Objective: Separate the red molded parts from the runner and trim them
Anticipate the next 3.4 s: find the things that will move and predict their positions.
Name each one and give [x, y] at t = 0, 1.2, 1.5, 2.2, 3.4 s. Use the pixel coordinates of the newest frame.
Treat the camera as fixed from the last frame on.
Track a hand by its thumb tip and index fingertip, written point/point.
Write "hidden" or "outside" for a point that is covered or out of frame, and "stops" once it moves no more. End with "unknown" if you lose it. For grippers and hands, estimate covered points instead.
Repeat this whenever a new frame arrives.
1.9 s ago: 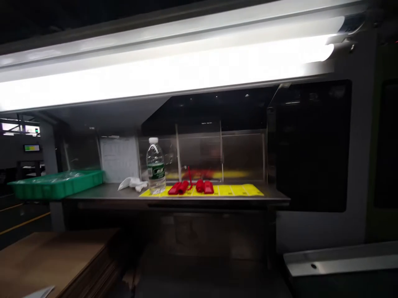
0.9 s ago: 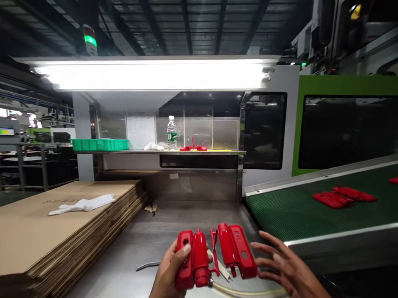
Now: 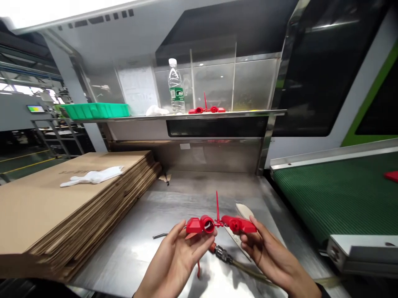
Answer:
red molded plastic part: [200, 225] [191, 257] [188, 268] [193, 262] [200, 284]
red molded plastic part: [239, 224] [240, 252] [242, 251] [240, 253] [253, 270]
red plastic runner: [218, 215] [216, 263] [220, 264] [221, 258] [228, 271]
right hand: [249, 220]/[242, 222] [258, 276]/[240, 232] [257, 272]/[245, 232] [256, 271]/[245, 239] [260, 275]/[246, 260]

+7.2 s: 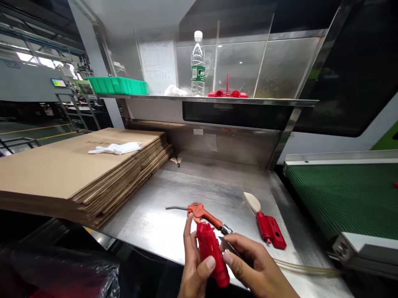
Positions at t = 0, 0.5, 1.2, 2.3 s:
red molded plastic part: [212, 252] [210, 258] [217, 265] [218, 265]
slim metal trimming knife: [231, 248] hidden hidden [228, 284]
left hand: [208, 256]/[194, 219] [207, 231]/[212, 226] [213, 232]/[216, 221] [213, 233]/[213, 218]
right hand: [224, 256]/[214, 249] [234, 294]/[226, 256] outside/[232, 251] outside/[230, 257]

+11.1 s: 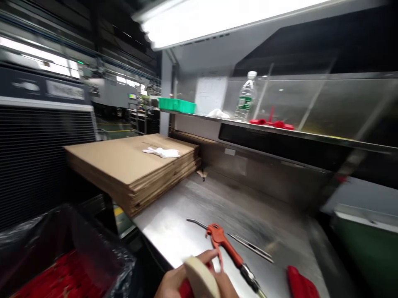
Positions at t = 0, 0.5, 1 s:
beige half-round pad: [201, 277] [206, 289] [244, 253]
right hand: [205, 234]/[207, 233] [207, 248]/[212, 237] [243, 237]/[242, 225]

